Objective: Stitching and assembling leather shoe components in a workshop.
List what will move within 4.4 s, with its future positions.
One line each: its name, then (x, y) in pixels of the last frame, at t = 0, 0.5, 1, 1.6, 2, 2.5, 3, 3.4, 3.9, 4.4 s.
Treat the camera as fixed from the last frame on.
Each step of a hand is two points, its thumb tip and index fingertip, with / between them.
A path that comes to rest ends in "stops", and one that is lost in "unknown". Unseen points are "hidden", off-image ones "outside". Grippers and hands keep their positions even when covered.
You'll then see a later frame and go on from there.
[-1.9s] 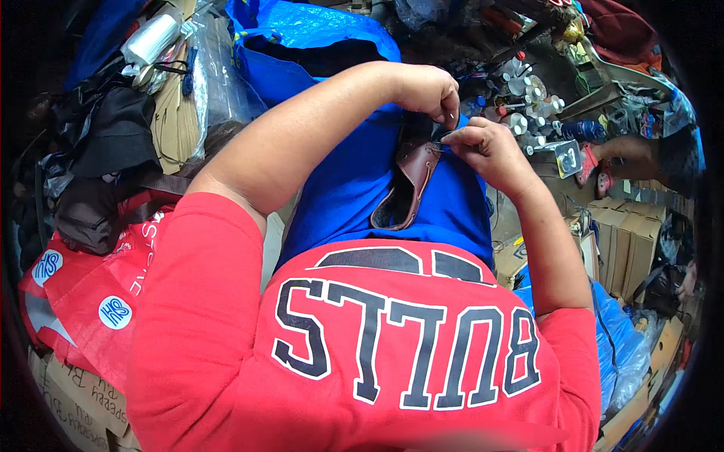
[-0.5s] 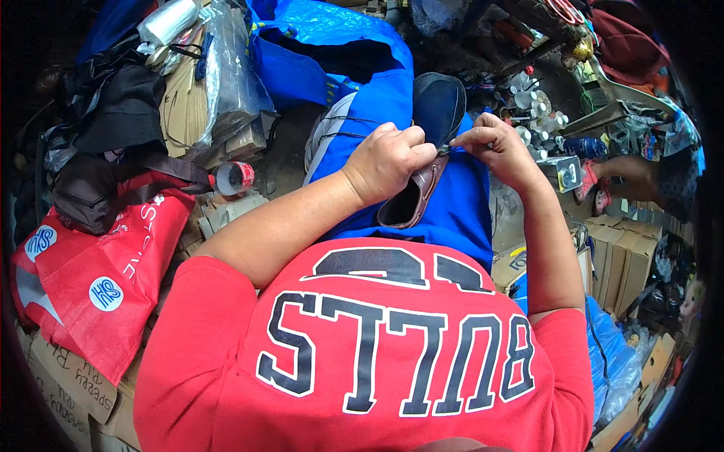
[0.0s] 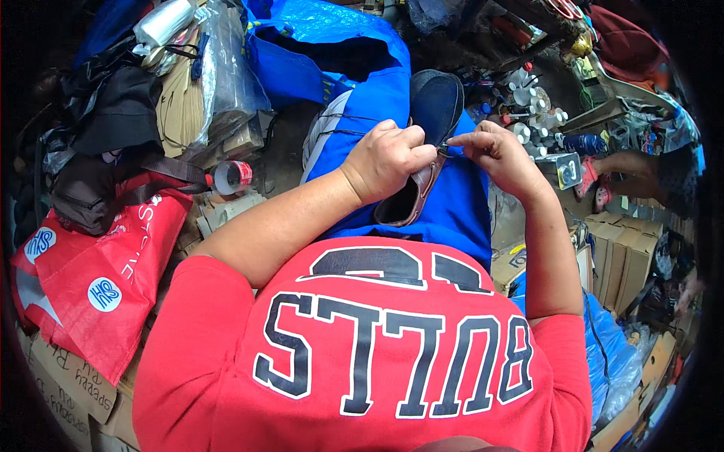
dark stitching thread: (353, 120) (350, 119) (341, 121) (403, 121) hidden hidden hidden hidden hidden hidden
left hand: (416, 158)/(423, 160) (417, 160)/(420, 163) (410, 147)/(409, 145) (371, 121)/(381, 116) (404, 131)/(419, 128) (405, 135)/(422, 133) (401, 131)/(415, 132) (388, 143)/(406, 138) (402, 135)/(413, 131) (403, 136)/(414, 133)
right hand: (472, 155)/(454, 144) (463, 151)/(451, 142) (451, 152)/(448, 145) (450, 172)/(440, 151) (459, 159)/(445, 147) (457, 160)/(442, 146) (452, 155)/(441, 141) (452, 164)/(444, 148) (449, 158)/(443, 140) (439, 152)/(438, 140)

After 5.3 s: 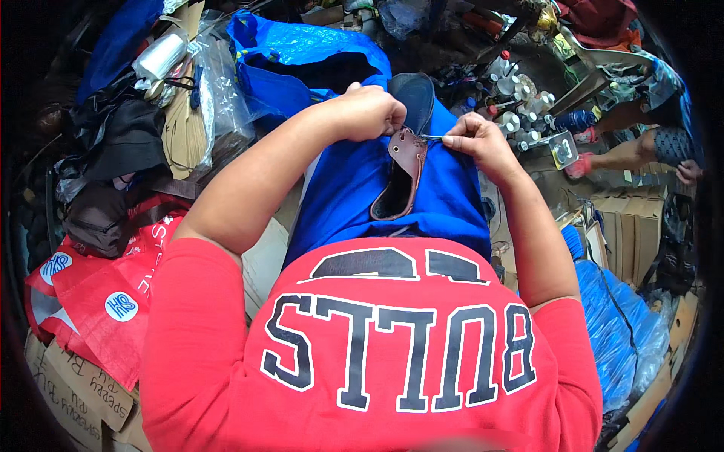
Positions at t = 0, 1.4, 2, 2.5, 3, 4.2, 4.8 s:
dark stitching thread: hidden (435, 143) (366, 125) (359, 143) (392, 110) (442, 141) (435, 137)
left hand: (388, 133)/(394, 131) (390, 131)/(403, 132) (291, 127)/(300, 124) (269, 84)/(276, 94) unknown
right hand: (440, 143)/(445, 139) (476, 145)/(469, 142) (573, 129)/(570, 143) (606, 160)/(596, 160) (614, 244)/(619, 239) (496, 138)/(490, 128) (444, 133)/(441, 126)

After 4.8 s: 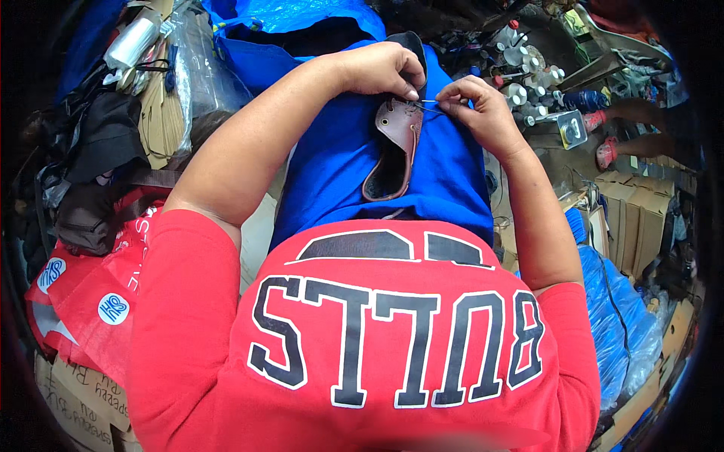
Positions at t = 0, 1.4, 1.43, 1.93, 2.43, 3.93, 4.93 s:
brown and navy leather shoe: (399, 120) (402, 116) (402, 116) (402, 117) (400, 116) (425, 120) (412, 132)
dark stitching thread: (433, 111) hidden hidden hidden (355, 94) (326, 97) (412, 118)
left hand: (414, 102)/(412, 90) (404, 99)/(422, 99) (403, 99)/(422, 99) (410, 88)/(426, 77) (312, 95)/(299, 100) (412, 174)/(424, 114) (439, 103)/(439, 79)
right hand: (445, 106)/(441, 98) (437, 117)/(428, 108) (439, 116)/(428, 108) (432, 109)/(427, 104) (475, 94)/(474, 102) (449, 94)/(468, 80) (444, 118)/(456, 117)

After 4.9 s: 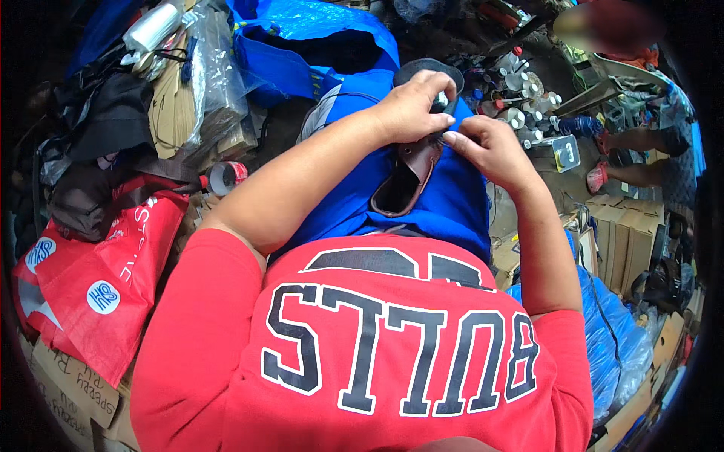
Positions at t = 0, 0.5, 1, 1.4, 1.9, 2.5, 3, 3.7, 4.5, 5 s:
metal sewing needle: hidden (465, 133) (440, 132) (442, 132) (443, 131) (440, 130) (444, 131) (442, 128) (437, 132) (435, 129)
dark stitching thread: (424, 132) (466, 151) (451, 145) (452, 145) (453, 146) (449, 142) (450, 144) (450, 142) (390, 128) (387, 129)
left hand: (448, 121)/(449, 98) (442, 116)/(451, 97) (434, 116)/(445, 104) (435, 115)/(449, 104) (430, 122)/(450, 107) (425, 123)/(451, 106) (432, 122)/(450, 109) (428, 125)/(450, 111) (289, 53)/(292, 48) (367, 141)/(375, 135)
right hand: (452, 135)/(463, 135) (482, 144)/(480, 140) (463, 138)/(456, 132) (460, 137)/(456, 131) (463, 137)/(456, 127) (456, 139)/(448, 129) (466, 141)/(456, 132) (455, 136)/(448, 126) (455, 156)/(443, 136) (450, 159)/(440, 137)

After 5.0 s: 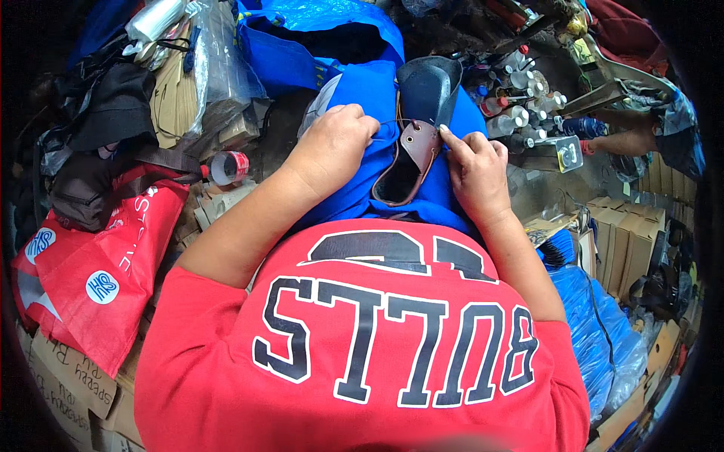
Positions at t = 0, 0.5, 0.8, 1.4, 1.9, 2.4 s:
dark stitching thread: (390, 122) (449, 141) (453, 141) (452, 141) (450, 140) (447, 139)
left hand: (370, 134)/(377, 128) (412, 111)/(421, 105) (407, 112)/(421, 111) (411, 114)/(421, 112) (401, 120)/(417, 118) (406, 117)/(418, 117)
right hand: (453, 155)/(443, 132) (460, 146)/(447, 130) (463, 136)/(447, 126) (465, 137)/(446, 124) (458, 143)/(444, 126) (456, 141)/(442, 122)

